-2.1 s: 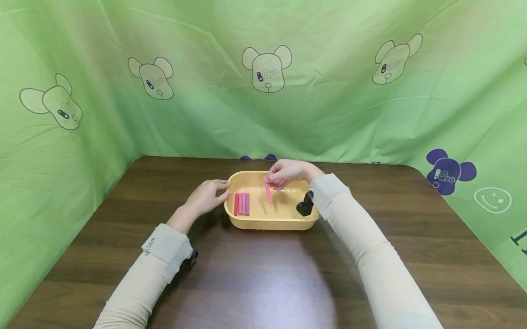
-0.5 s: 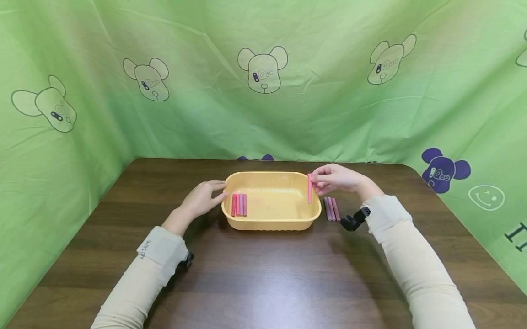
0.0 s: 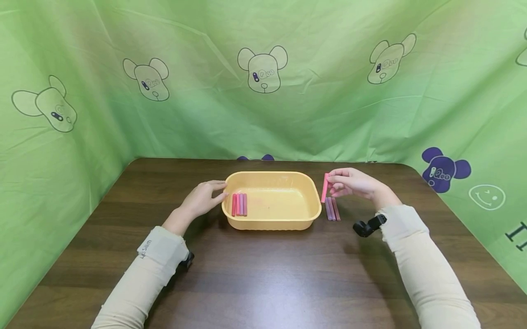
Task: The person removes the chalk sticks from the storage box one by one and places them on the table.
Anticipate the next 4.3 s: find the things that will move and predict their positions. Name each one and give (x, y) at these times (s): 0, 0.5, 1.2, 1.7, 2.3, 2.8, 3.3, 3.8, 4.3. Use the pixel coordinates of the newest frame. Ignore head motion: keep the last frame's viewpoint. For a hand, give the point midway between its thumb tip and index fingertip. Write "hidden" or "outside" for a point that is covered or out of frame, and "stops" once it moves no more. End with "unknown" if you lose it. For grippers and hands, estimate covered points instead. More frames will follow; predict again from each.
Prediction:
coral pink chalk stick: (324, 188) (336, 195) (344, 207) (340, 207) stops
right hand: (340, 181) (352, 189) (359, 198) (354, 201) (354, 201) (332, 186) (300, 178) (281, 179) (270, 183)

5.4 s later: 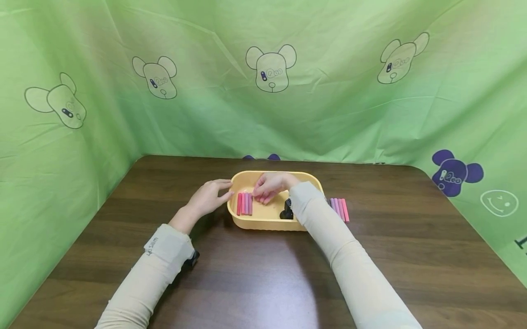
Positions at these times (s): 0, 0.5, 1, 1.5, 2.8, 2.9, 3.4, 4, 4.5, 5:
mauve chalk stick: (250, 205) (250, 205) (250, 205) (253, 206) (262, 191) (264, 189) (274, 186) (289, 186) (308, 187) (330, 191)
right hand: (268, 197) (266, 197) (265, 197) (266, 199) (274, 184) (276, 182) (287, 180) (302, 179) (321, 180) (344, 183)

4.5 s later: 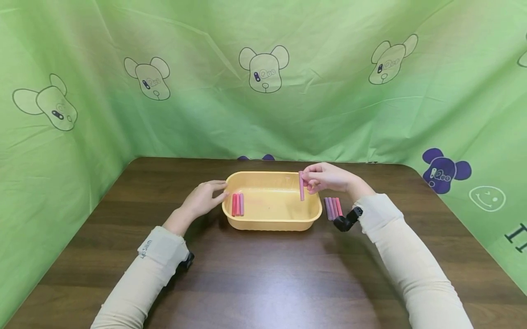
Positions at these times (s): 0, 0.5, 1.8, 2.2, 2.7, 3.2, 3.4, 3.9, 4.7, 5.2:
mauve chalk stick: (301, 186) (323, 190) (346, 207) stops
right hand: (315, 179) (338, 182) (361, 200) (358, 202) (359, 204) (352, 194) (339, 187) (304, 176) (277, 181) (267, 188)

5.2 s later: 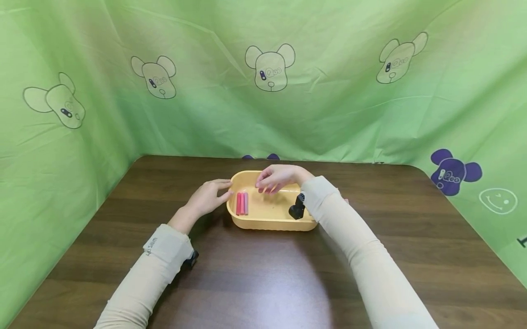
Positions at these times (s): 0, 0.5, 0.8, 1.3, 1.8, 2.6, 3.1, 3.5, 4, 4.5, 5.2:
lilac chalk stick: (246, 204) (246, 204) (246, 204) (246, 204) (245, 205) (251, 193) (261, 188) (268, 184) (279, 184) (293, 185) (311, 187)
right hand: (272, 187) (267, 196) (264, 200) (262, 199) (261, 199) (265, 189) (275, 182) (282, 179) (293, 179) (307, 181) (325, 183)

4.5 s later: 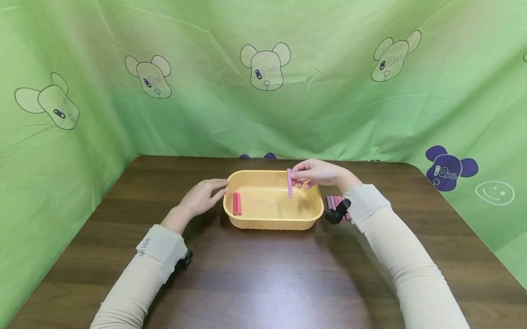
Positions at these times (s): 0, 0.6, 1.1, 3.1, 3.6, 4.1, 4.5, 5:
lilac chalk stick: (290, 184) (308, 185) (328, 187) (349, 205) stops
right hand: (304, 179) (322, 181) (344, 183) (363, 201) (365, 203) (357, 192) (332, 181) (297, 177)

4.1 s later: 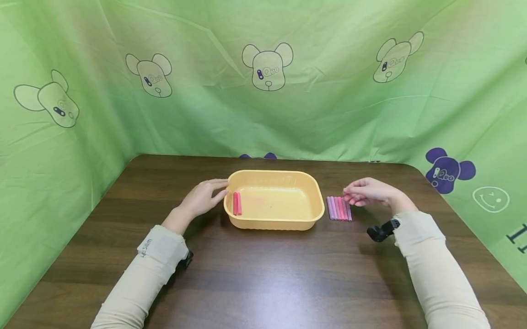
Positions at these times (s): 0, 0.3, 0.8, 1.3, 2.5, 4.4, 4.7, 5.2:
bright pink chalk stick: (239, 204) (239, 204) (239, 204) (239, 204) (239, 204) (245, 205) (244, 202) (250, 195)
right hand: (357, 194) (333, 183) (298, 179) (277, 182) (257, 194) (255, 200) (258, 196) (263, 190)

